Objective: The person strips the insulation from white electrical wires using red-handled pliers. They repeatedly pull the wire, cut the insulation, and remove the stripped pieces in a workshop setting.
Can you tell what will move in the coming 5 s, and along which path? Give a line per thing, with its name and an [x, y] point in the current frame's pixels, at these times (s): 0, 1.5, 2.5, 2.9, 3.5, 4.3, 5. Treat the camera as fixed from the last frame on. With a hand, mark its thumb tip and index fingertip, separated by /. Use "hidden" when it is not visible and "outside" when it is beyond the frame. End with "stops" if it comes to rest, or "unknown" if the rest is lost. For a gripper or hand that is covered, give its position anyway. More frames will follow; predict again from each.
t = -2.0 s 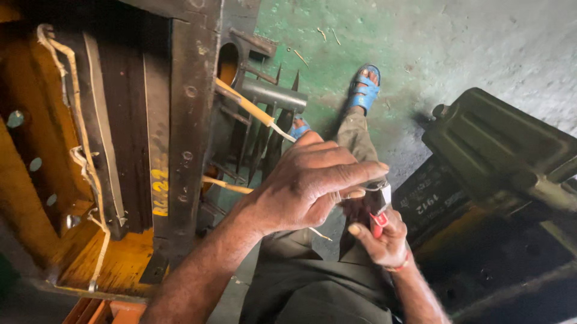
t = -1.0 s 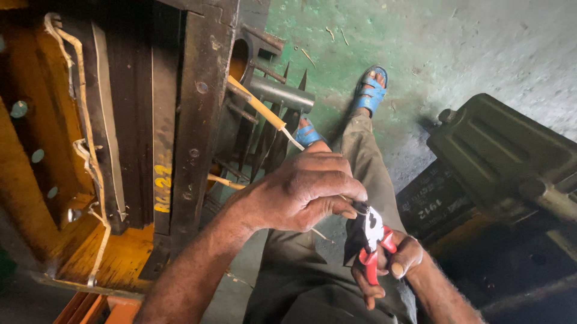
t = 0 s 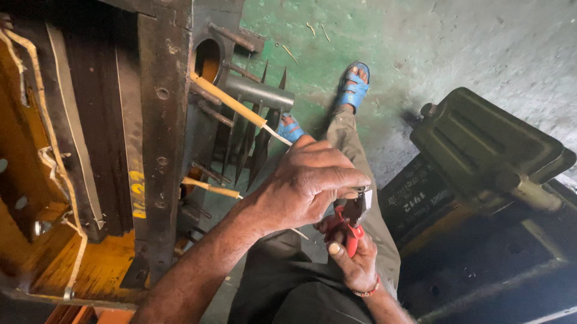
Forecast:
red-handled pliers: [352, 221] [368, 228] [354, 221] [357, 208] [391, 195] [362, 240] [317, 238]
left hand: [342, 187]/[362, 182] [327, 208]/[333, 202] [320, 225]/[318, 213] [326, 216]/[331, 212] [349, 199]/[361, 174] [298, 227]/[303, 225] [301, 222]/[312, 220]
right hand: [331, 247]/[334, 240] [364, 260]/[356, 242] [342, 246]/[345, 230] [346, 215]/[347, 208] [369, 223]/[372, 207] [344, 261]/[349, 248] [295, 253]/[305, 250]

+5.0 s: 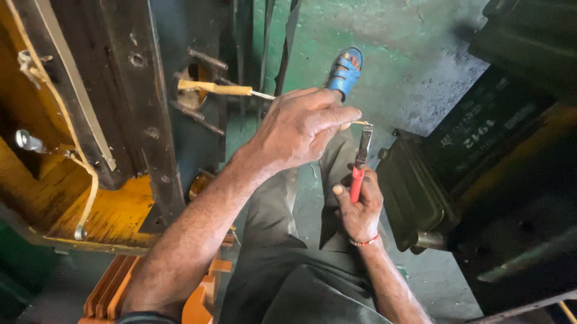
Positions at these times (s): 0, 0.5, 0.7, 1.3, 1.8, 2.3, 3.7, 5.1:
red-handled pliers: [360, 166] [367, 158] [366, 157] [362, 158] [364, 158] [345, 138] [426, 119] [361, 174]
left hand: [339, 123]/[355, 114] [347, 114]/[359, 101] [345, 116]/[359, 105] [344, 122]/[359, 108] [332, 116]/[342, 106] [334, 113]/[338, 106] [335, 141]/[345, 122] [332, 128]/[361, 124]
right hand: [333, 186]/[345, 183] [342, 180]/[351, 168] [341, 180]/[350, 168] [338, 183]/[348, 168] [341, 179]/[351, 175] [323, 165]/[339, 149] [362, 140]/[366, 134] [340, 192]/[355, 184]

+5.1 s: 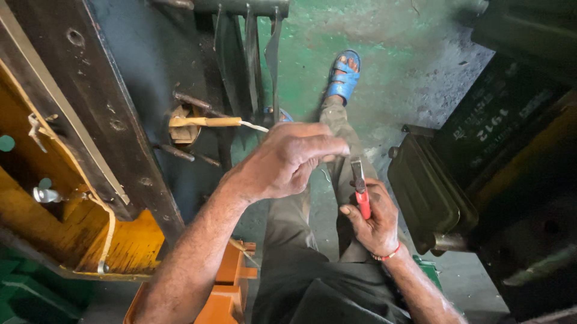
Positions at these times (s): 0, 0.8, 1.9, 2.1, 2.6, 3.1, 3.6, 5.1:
red-handled pliers: [361, 187] [351, 182] [356, 184] [357, 184] [363, 204] [348, 220] [353, 221] [353, 224]
white wire with yellow sleeve: [242, 121] [237, 126] [238, 130] [238, 130] [244, 140] [243, 144] [241, 143] [246, 143]
left hand: [320, 152]/[346, 147] [327, 169]/[341, 157] [325, 180]/[342, 166] [326, 182]/[340, 166] [328, 200]/[343, 176] [315, 212]/[322, 189] [316, 214]/[322, 192] [329, 204]/[340, 184]
right hand: [341, 207]/[356, 198] [327, 194]/[345, 187] [329, 193]/[345, 186] [333, 193]/[347, 186] [345, 218]/[352, 208] [358, 259]/[348, 240] [358, 259]/[354, 246] [349, 255]/[347, 248]

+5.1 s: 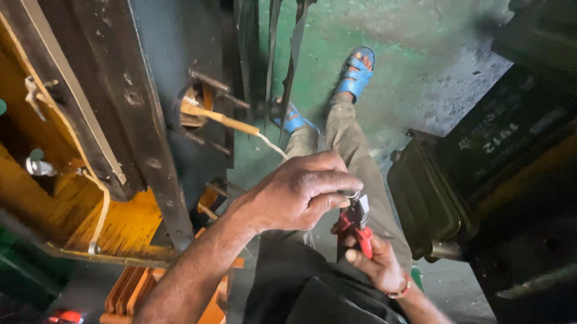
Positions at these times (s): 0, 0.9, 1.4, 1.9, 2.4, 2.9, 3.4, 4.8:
red-handled pliers: [357, 225] [356, 230] [357, 228] [365, 233] [352, 225] [366, 230] [373, 222] [387, 225]
left hand: [344, 204]/[359, 185] [342, 207]/[351, 192] [345, 203]/[350, 191] [341, 211]/[341, 194] [344, 205]/[344, 186] [334, 216]/[335, 199] [335, 208]/[332, 199] [239, 274]/[240, 266]
right hand: [350, 256]/[349, 249] [353, 265]/[355, 261] [345, 259]/[348, 247] [369, 271]/[376, 263] [332, 246]/[337, 239] [357, 254]/[359, 240] [371, 243]/[374, 234] [380, 242]/[380, 246]

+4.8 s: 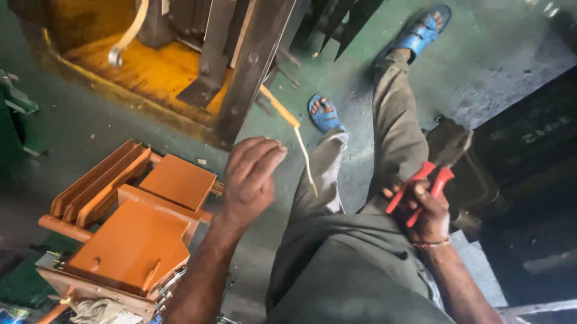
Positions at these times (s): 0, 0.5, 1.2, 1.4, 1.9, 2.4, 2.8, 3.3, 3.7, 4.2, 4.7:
red-handled pliers: [435, 171] [398, 197] [351, 168] [343, 169] [332, 166] [354, 186] [372, 158] [390, 205] [392, 200] [354, 212] [327, 214]
white wire with yellow sleeve: [297, 125] [297, 125] [312, 101] [306, 102] [301, 105] [313, 105] [303, 106] [313, 111] [313, 114] [325, 116] [325, 118]
left hand: [277, 164]/[290, 149] [326, 152]/[329, 140] [353, 150]/[358, 143] [352, 148]/[352, 143] [338, 160]/[334, 144] [344, 169]/[317, 144] [333, 156]/[329, 152] [323, 162]/[336, 158] [325, 168]/[329, 163] [343, 181]/[362, 177] [346, 185]/[358, 181]
right hand: [420, 188]/[416, 194] [374, 215]/[372, 214] [328, 180]/[346, 171] [321, 177]/[336, 172] [308, 181]/[323, 175] [340, 196]/[336, 186] [344, 168]/[346, 157] [351, 187]/[355, 184] [355, 192]/[360, 188] [332, 209]/[336, 206] [306, 213]/[318, 220]

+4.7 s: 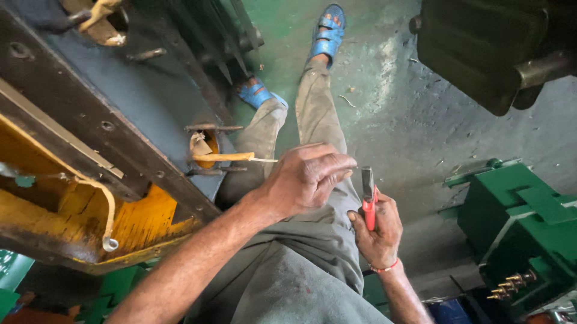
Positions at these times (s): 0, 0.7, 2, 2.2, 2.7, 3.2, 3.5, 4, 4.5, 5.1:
red-handled pliers: [369, 198] [358, 203] [350, 228] [347, 241] [355, 255] [353, 245] [351, 241] [341, 241] [353, 247] [350, 242]
white wire with yellow sleeve: [253, 157] [251, 160] [247, 170] [247, 173] [247, 178] [247, 178] [246, 175] [247, 174] [245, 175] [249, 178]
left hand: [344, 175]/[350, 163] [343, 183]/[354, 167] [334, 212]/[351, 187] [327, 224]/[345, 199] [324, 232]/[334, 209] [333, 225]/[339, 202] [335, 218]/[340, 194] [336, 216]/[342, 195] [336, 221]/[338, 199] [334, 219]/[338, 204]
right hand: [349, 212]/[364, 211] [335, 213]/[353, 206] [348, 258]/[353, 257] [362, 275]/[361, 272] [387, 275]/[359, 275] [358, 282]/[360, 276] [347, 272]/[347, 267] [338, 273]/[337, 266] [362, 281]/[344, 259] [339, 268]/[337, 244]

